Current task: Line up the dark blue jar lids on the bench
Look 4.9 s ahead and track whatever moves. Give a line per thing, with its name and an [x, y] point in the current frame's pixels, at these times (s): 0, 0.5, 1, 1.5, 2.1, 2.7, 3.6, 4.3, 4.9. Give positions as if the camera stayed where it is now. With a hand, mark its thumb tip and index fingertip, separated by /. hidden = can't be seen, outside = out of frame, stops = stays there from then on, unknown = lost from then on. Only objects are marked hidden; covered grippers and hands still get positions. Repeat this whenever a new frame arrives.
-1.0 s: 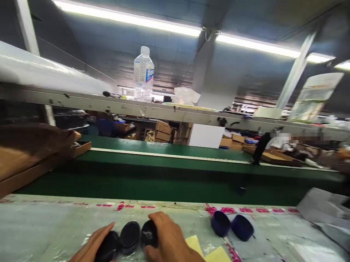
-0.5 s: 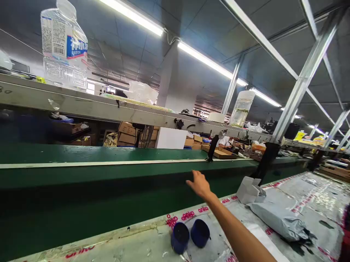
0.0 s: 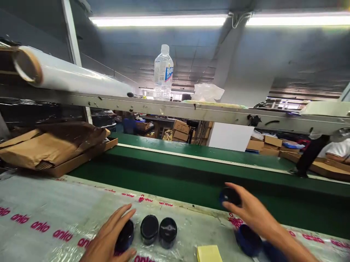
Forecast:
dark blue jar lid: [125, 237] [125, 235] [125, 234] [125, 233] hidden hidden [119, 233] [119, 234] [118, 226]
dark blue jar lid: [149, 229] [148, 231] [147, 226] [146, 222] [123, 230] [147, 223] [146, 227] [145, 228] [146, 224]
dark blue jar lid: [230, 198] [182, 235] [183, 233] [183, 230] [166, 229] [186, 230] stops
left hand: [126, 246]/[134, 214] [139, 244]/[154, 211] unknown
right hand: [228, 201]/[227, 185] [186, 250]/[176, 210] unknown

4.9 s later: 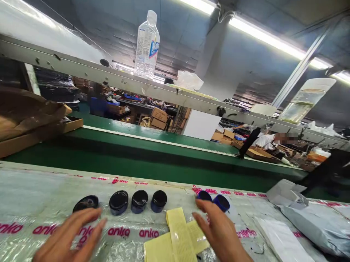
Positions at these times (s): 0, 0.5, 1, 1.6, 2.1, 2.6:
left hand: [110, 229]/[109, 216] [158, 231]/[156, 220] [163, 228]/[158, 239] [157, 237]/[154, 246] [154, 232]/[149, 243] unknown
right hand: [194, 213]/[193, 199] [183, 220]/[176, 205] [166, 230]/[165, 227] [163, 235]/[163, 243] [162, 209]/[164, 187] [168, 220]/[164, 224]

